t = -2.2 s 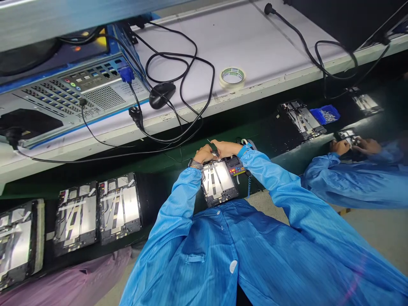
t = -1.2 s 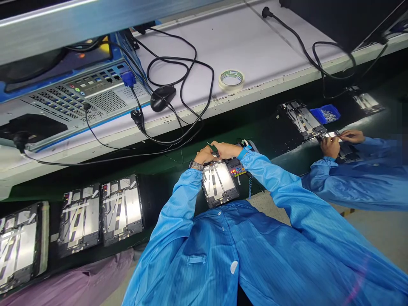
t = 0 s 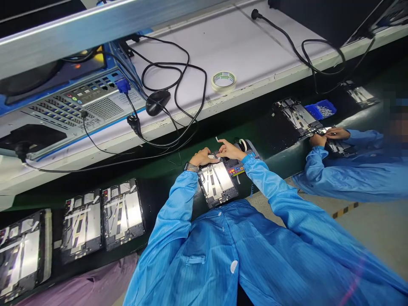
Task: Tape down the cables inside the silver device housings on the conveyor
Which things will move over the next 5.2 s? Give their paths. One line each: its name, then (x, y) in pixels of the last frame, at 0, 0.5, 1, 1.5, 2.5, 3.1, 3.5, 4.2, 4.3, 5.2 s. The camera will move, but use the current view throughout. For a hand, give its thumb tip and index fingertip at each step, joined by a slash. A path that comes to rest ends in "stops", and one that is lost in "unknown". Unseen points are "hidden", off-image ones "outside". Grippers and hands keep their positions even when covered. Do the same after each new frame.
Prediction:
small strip of white tape: (217, 139) (217, 140) (219, 141) (221, 140) (187, 156) (189, 155) (192, 153) (197, 168) stops
left hand: (220, 161)/(211, 154) (215, 163)/(211, 154) (216, 162)/(211, 154) (200, 160)/(198, 156) (197, 169)/(193, 166) (198, 169)/(193, 166) (198, 168)/(192, 164) (198, 168)/(196, 162) (198, 168)/(196, 163) (197, 169)/(199, 165)
right hand: (217, 156)/(217, 142) (219, 160)/(218, 143) (218, 161)/(219, 143) (219, 162)/(220, 142) (201, 164)/(190, 158) (203, 165)/(192, 157) (203, 163)/(194, 156) (203, 172)/(199, 168) (204, 171)/(199, 168) (205, 167)/(200, 170)

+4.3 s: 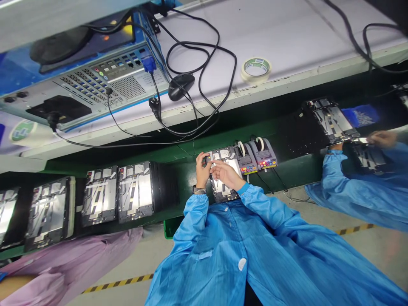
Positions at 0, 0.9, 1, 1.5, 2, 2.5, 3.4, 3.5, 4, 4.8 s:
silver device housing with black frame: (226, 178) (226, 178) (226, 178) (226, 178) (226, 178) (226, 178) (226, 178) (226, 178) (226, 175) (216, 180)
left hand: (211, 161)/(210, 155) (210, 161)/(212, 158) (210, 161)/(212, 157) (210, 161)/(211, 157) (210, 160)/(211, 157) (210, 161)/(211, 157) (212, 158)/(208, 153) (208, 157)/(205, 152) (211, 159)/(206, 153) (209, 190)/(196, 178)
right hand: (217, 165)/(212, 161) (219, 162)/(213, 163) (219, 163)/(214, 164) (215, 161)/(214, 162) (214, 160)/(212, 161) (217, 162)/(213, 162) (250, 164)/(245, 160) (246, 172)/(243, 166) (240, 175)/(239, 166) (231, 187)/(230, 170)

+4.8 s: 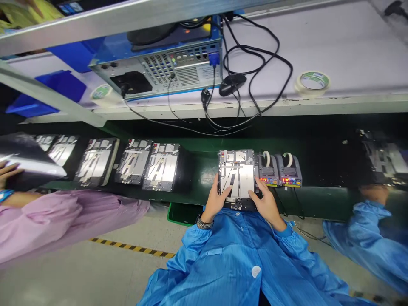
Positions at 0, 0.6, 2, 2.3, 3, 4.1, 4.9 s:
silver device housing with black frame: (238, 179) (159, 165) stops
small strip of white tape: hidden hidden (270, 190) (267, 180) (236, 165) (240, 167) (244, 169)
right hand: (251, 190)/(254, 175) (164, 184)/(175, 162) (270, 189)/(269, 193) (269, 184)/(268, 188) (239, 167)/(239, 170) (246, 167)/(247, 170) (247, 168)/(247, 170)

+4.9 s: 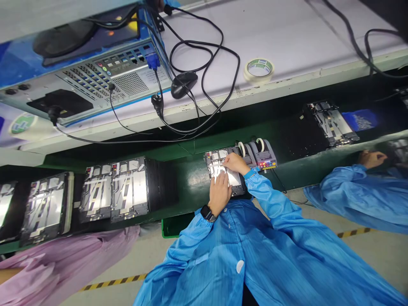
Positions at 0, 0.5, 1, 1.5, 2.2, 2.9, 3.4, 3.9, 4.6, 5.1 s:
small strip of white tape: hidden hidden hidden hidden (265, 171) (265, 171) (265, 171) (267, 171) (278, 174) (283, 158)
left hand: (231, 186)/(229, 174) (231, 185)/(229, 173) (231, 185)/(229, 173) (230, 185)/(229, 173) (213, 165)/(206, 161) (223, 168)/(204, 159) (211, 165)/(208, 161) (209, 165)/(208, 162) (208, 163)/(202, 158) (233, 154)/(227, 149)
right hand: (225, 164)/(225, 165) (225, 164)/(225, 165) (224, 163)/(227, 163) (218, 164)/(228, 160) (271, 177)/(273, 181) (267, 175)/(269, 176) (266, 171)/(267, 173) (271, 172)/(275, 175) (269, 174)/(277, 177) (268, 165)/(280, 161)

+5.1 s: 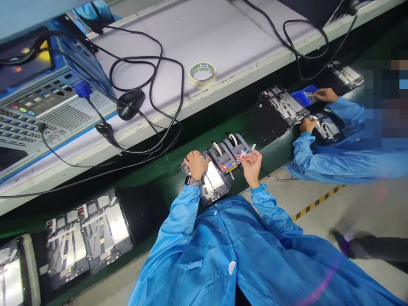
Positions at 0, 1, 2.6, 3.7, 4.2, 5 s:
small strip of white tape: (253, 148) (195, 138) (192, 143) (206, 139) (211, 142) (180, 153)
left hand: (208, 157)/(201, 153) (206, 160)/(199, 155) (205, 162)/(197, 155) (205, 162)/(197, 156) (184, 160)/(181, 160) (186, 173)/(184, 171)
right hand: (242, 158)/(252, 151) (206, 157)/(197, 139) (203, 163)/(194, 144) (206, 158)/(206, 141) (207, 159)/(211, 144) (191, 167)/(183, 156)

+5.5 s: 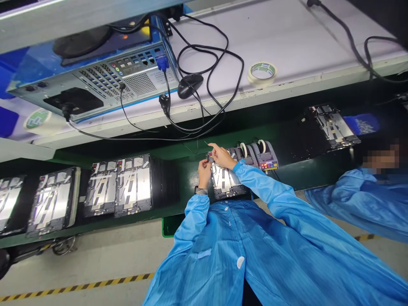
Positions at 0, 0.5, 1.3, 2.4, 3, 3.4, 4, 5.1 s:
small strip of white tape: (207, 143) (204, 148) (210, 157) (211, 159) (212, 160) (212, 159) (214, 159) hidden
left hand: (209, 162)/(208, 160) (211, 160)/(208, 159) (211, 160)/(203, 155) (211, 160)/(211, 155) (211, 160)/(213, 156) (211, 160)/(213, 156) (212, 160)/(213, 156) (222, 176)/(212, 167)
right hand: (215, 155)/(208, 145) (216, 156)/(206, 150) (216, 165)/(213, 158) (219, 160)/(215, 160) (220, 158)/(215, 159) (220, 157)/(215, 159) (220, 165)/(213, 160) (234, 179)/(239, 166)

